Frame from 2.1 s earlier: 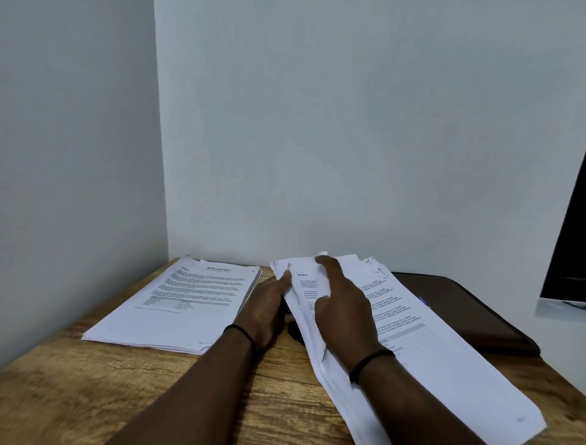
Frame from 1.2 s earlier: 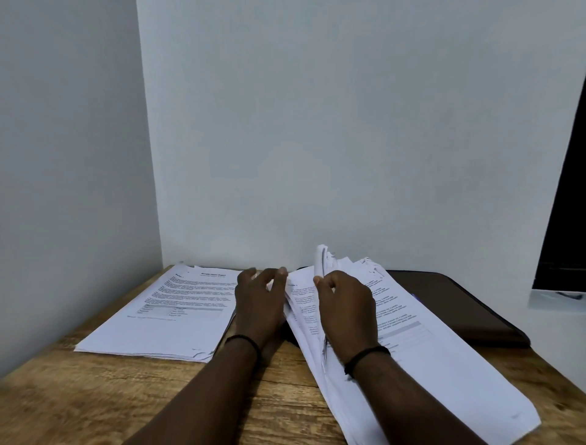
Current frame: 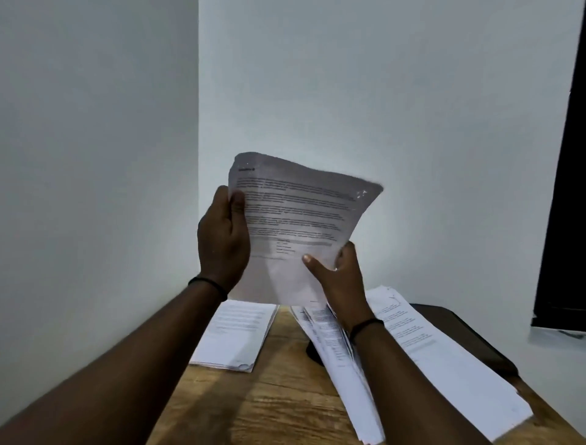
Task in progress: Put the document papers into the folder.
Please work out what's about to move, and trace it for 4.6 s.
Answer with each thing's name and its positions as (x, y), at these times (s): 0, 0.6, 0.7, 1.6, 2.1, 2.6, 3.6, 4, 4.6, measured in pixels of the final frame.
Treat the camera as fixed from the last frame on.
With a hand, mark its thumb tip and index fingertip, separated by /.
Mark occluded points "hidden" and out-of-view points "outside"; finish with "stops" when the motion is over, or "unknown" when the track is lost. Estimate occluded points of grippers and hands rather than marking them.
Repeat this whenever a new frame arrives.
stack of printed papers (health report): (233, 332) (233, 332) (222, 327) (225, 259) (283, 271) (305, 283) (257, 256) (232, 282) (230, 322)
single printed sheet: (291, 234) (283, 280) (285, 282) (317, 269) hidden hidden hidden hidden hidden
left hand: (236, 192)/(240, 209) (189, 313)/(178, 307) (203, 315)/(183, 306) (207, 264)/(213, 251) (256, 253)/(258, 253) (259, 231)/(270, 244) (239, 228)/(228, 216) (212, 261)/(210, 252) (202, 312)/(195, 319)
right hand: (303, 256)/(324, 245) (313, 277)/(316, 264) (313, 277)/(318, 264) (342, 268)/(341, 254) (318, 256)/(322, 256) (340, 279)/(344, 265) (291, 252)/(300, 240) (253, 279)/(264, 269) (259, 326)/(270, 319)

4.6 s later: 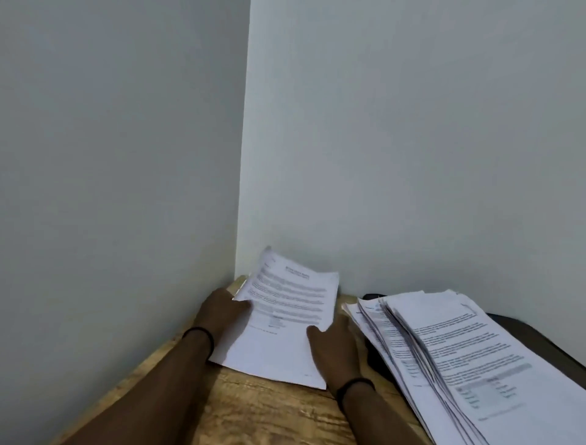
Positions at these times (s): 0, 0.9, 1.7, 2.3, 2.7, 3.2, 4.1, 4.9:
thick stack of printed papers: (476, 376) (476, 376) (480, 385) (423, 357) (453, 334) (468, 335) (461, 326) (471, 334)
left hand: (248, 304)/(241, 311) (282, 309)/(280, 319) (393, 349)/(397, 344) (409, 320)/(417, 313) (419, 263)/(430, 262) (483, 291)/(456, 275) (482, 257)/(454, 260) (466, 246)/(442, 241)
right hand: (313, 327)/(324, 319) (313, 353)/(321, 338) (443, 355)/(437, 361) (486, 322)/(499, 312) (564, 295)/(556, 287) outside/(573, 309) (583, 316)/(566, 291) (585, 335)/(566, 296)

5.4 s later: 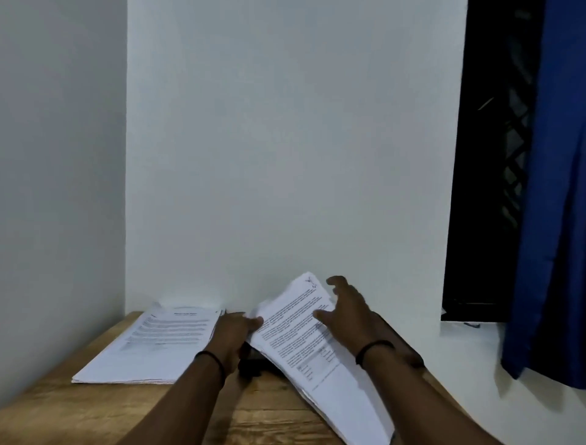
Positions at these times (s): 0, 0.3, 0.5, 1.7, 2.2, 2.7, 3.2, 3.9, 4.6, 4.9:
thick stack of printed papers: (320, 358) (326, 349) (323, 351) (324, 354) (326, 357) (333, 357) (332, 359) (333, 358) (337, 360) (337, 356)
left hand: (262, 326)/(261, 327) (260, 333)/(266, 335) (252, 340)/(261, 340) (247, 325)/(260, 336) (248, 323)/(261, 333) (247, 339)/(259, 337) (248, 318)/(263, 336) (248, 335)/(257, 337) stops
right hand: (312, 315)/(326, 286) (255, 352)/(265, 336) (267, 349)/(266, 354) (252, 348)/(256, 342) (257, 345)/(269, 352) (289, 329)/(276, 325) (254, 342)/(264, 350) (280, 334)/(271, 333) (272, 337)/(275, 338) (290, 332)/(276, 324)

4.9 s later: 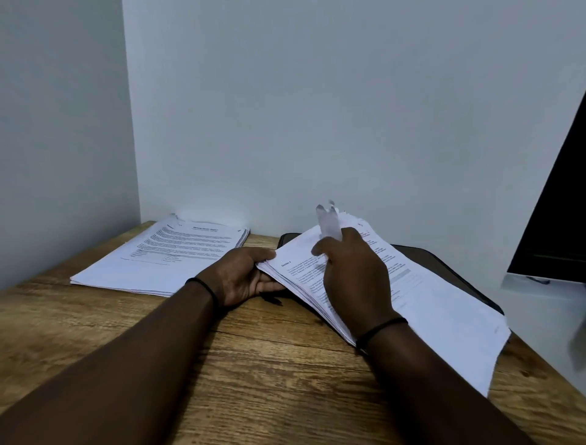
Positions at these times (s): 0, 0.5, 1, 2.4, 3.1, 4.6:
thick stack of printed papers: (394, 294) (391, 298) (392, 296) (397, 301) (397, 301) (405, 303)
left hand: (275, 258)/(287, 261) (276, 255)/(290, 260) (273, 256)/(288, 260) (273, 259)/(285, 259) (271, 256)/(285, 259) (292, 260)/(293, 269)
right hand: (334, 257)/(316, 246) (302, 285)/(306, 290) (282, 273)/(302, 284) (304, 261)/(309, 274) (292, 270)/(301, 267) (335, 258)/(330, 248)

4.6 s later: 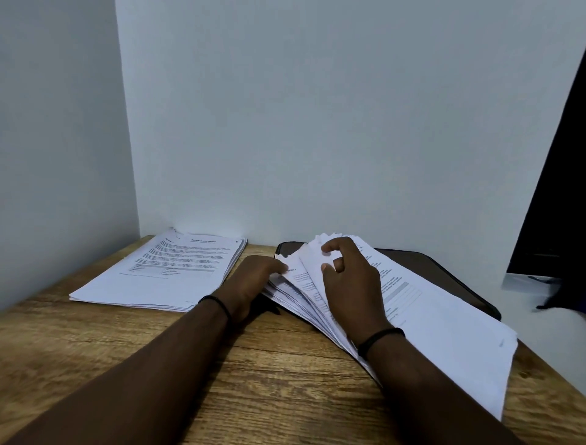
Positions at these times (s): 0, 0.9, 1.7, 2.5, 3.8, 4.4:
thick stack of printed papers: (398, 307) (410, 311) (414, 317) stops
thin set of printed papers (education transcript): hidden hidden (310, 258) (194, 159) (160, 202) (183, 235)
left hand: (286, 269)/(288, 278) (289, 250)/(295, 274) (264, 220)/(267, 233) (45, 19)/(76, 59) (55, 103)/(51, 109) (112, 232)/(118, 248)
right hand: (328, 265)/(322, 255) (315, 264)/(317, 272) (329, 275)/(320, 248) (280, 130)/(315, 156) (216, 83)/(233, 143) (223, 266)/(228, 257)

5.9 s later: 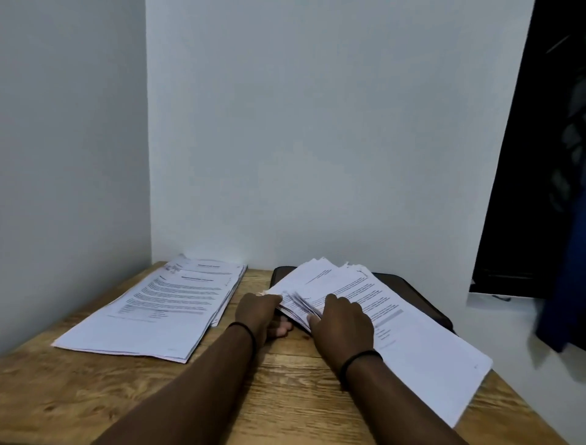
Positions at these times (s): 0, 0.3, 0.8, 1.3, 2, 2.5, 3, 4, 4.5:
thick stack of printed papers: (385, 330) (360, 311) (345, 307) (348, 313) (348, 312) (349, 312) (352, 313) (372, 319) (369, 315)
single printed sheet: hidden hidden hidden hidden hidden hidden hidden (294, 284) (229, 214)
left hand: (281, 299)/(279, 307) (272, 290)/(277, 283) (265, 262)/(280, 275) (267, 278)/(276, 275) (274, 278)/(279, 277) (266, 276)/(276, 273) (268, 278)/(276, 277) (269, 255)/(270, 268) (164, 143)/(169, 159)
right hand: (311, 308)/(325, 304) (309, 304)/(306, 305) (285, 290)/(292, 303) (309, 284)/(300, 256) (287, 290)/(297, 301) (281, 294)/(288, 300) (296, 289)/(301, 304) (314, 299)/(306, 295) (255, 218)/(274, 209)

